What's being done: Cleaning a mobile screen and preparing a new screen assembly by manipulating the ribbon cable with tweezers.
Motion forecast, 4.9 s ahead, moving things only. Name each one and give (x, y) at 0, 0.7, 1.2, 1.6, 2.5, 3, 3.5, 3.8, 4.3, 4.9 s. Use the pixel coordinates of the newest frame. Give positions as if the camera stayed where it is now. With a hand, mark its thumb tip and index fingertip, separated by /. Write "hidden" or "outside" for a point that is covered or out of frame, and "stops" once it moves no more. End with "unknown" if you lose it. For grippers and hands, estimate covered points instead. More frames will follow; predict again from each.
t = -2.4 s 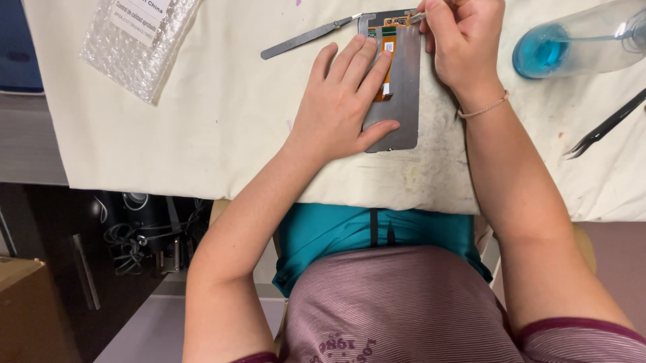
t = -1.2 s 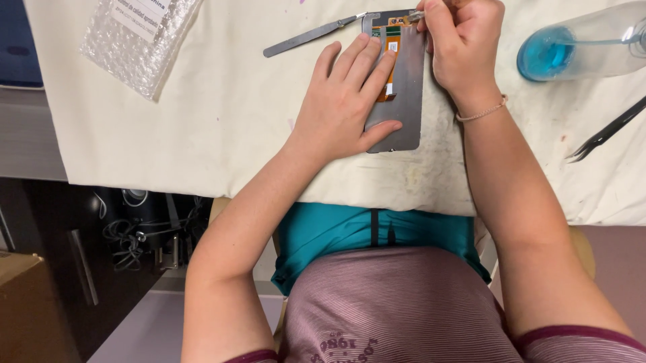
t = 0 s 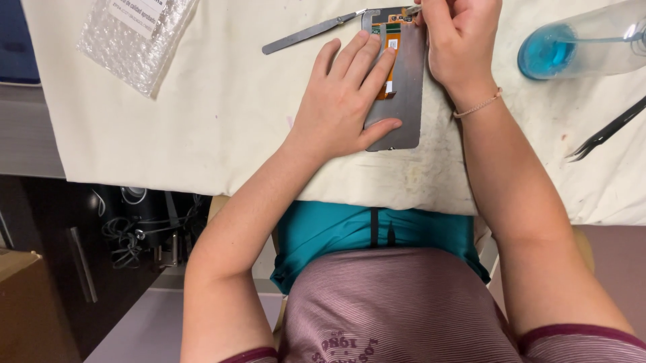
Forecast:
small brush with glittery pink handle: (415, 10) (410, 13) (408, 14) (405, 10) (394, 14) (389, 18) (387, 27) (389, 28) (409, 19) (427, 19)
right hand: outside/(425, 13) outside/(416, 11) outside/(418, 27) outside/(415, 28) outside/(405, 25) (396, 3)/(393, 21) (393, 14)/(386, 27) (396, 14)/(387, 27) (423, 24)/(412, 22) (422, 25)/(413, 24)

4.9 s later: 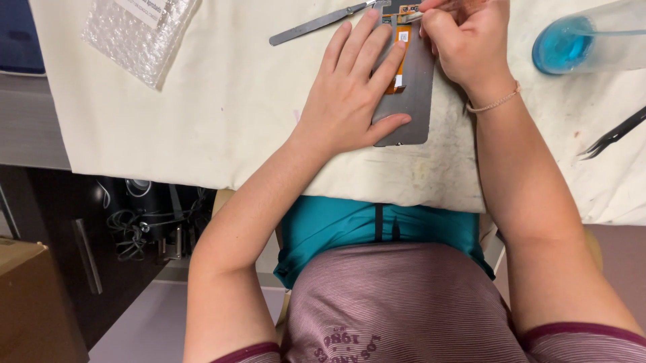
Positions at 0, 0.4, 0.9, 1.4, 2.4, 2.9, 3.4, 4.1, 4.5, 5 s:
small brush with glittery pink handle: (439, 9) (436, 8) (440, 12) (440, 9) (468, 12) (482, 16) (476, 22) (465, 48) stops
left hand: (415, 119)/(404, 44) (379, 57)/(373, 28) (398, 71)/(373, 19) (396, 74)/(379, 14) (397, 71)/(378, 11) (398, 70)/(379, 12) (411, 87)/(380, 11) (404, 92)/(382, 12) stops
right hand: (434, 15)/(425, 14) (435, 14)/(427, 13) (434, 20)/(424, 21) (434, 15)/(424, 16) (441, 26)/(429, 26) (443, 31)/(432, 28) (435, 31)/(425, 29) (426, 40)/(427, 43) (428, 43)/(427, 45) (428, 45)/(425, 47)

